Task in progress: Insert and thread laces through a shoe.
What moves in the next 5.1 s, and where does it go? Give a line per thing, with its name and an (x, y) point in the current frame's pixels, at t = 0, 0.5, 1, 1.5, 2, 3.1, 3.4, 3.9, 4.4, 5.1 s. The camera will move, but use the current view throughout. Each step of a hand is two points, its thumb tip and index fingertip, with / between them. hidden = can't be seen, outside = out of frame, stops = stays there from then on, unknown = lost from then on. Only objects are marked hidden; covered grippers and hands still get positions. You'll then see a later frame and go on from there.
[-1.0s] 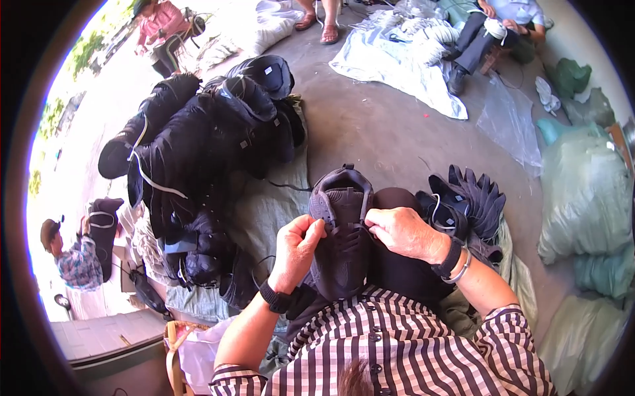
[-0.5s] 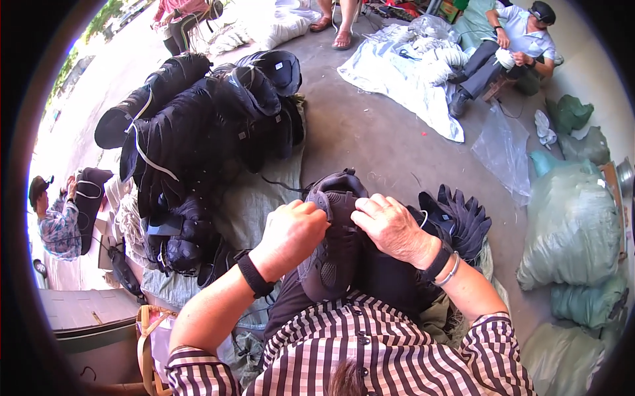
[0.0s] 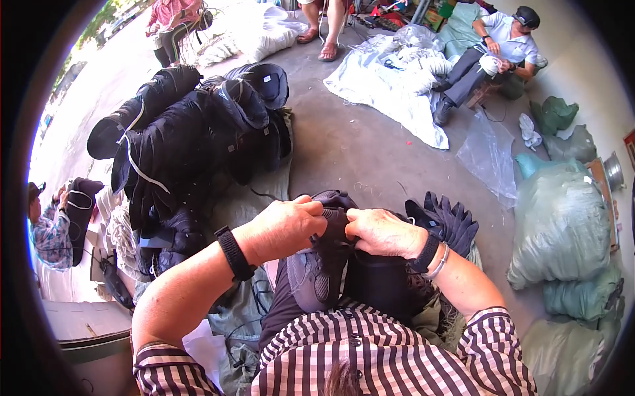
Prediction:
dark grey shoelace: (332, 241) (336, 233) (367, 233) (390, 219) (360, 237) (349, 220) (398, 218) (445, 223) (342, 235) (328, 240)
left hand: (306, 242)/(317, 233) (314, 243)/(323, 238) (330, 242)/(334, 239) (336, 257)/(337, 245) (305, 236)/(310, 225) (324, 247)/(313, 239) (316, 237)/(306, 229) (385, 225)/(381, 236) (154, 169)/(162, 169) (277, 220)/(285, 212)
right hand: (360, 242)/(356, 239) (339, 239)/(345, 233) (376, 212)/(382, 213) (530, 148)/(516, 150) (476, 198)/(475, 183) (426, 166)/(424, 167) (545, 172)/(546, 176) (620, 170)/(617, 161) (524, 227)/(527, 224) (352, 238)/(355, 238)

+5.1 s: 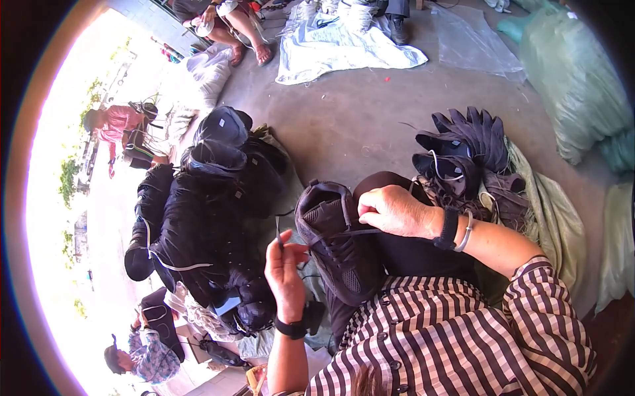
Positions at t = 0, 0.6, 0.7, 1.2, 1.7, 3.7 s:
dark grey shoelace: (342, 235) (327, 239) (327, 240) (332, 241) (332, 240) (333, 235)
left hand: (287, 246)/(290, 235) (302, 253)/(309, 249) (305, 255)/(313, 253) (303, 252)/(310, 248) (313, 242)/(318, 251) (303, 234)/(308, 228)
right hand: (362, 221)/(367, 218) (356, 222)/(358, 214) (357, 220)/(359, 214) (361, 220)/(363, 218) (359, 220)/(362, 217) (360, 235)/(362, 228)

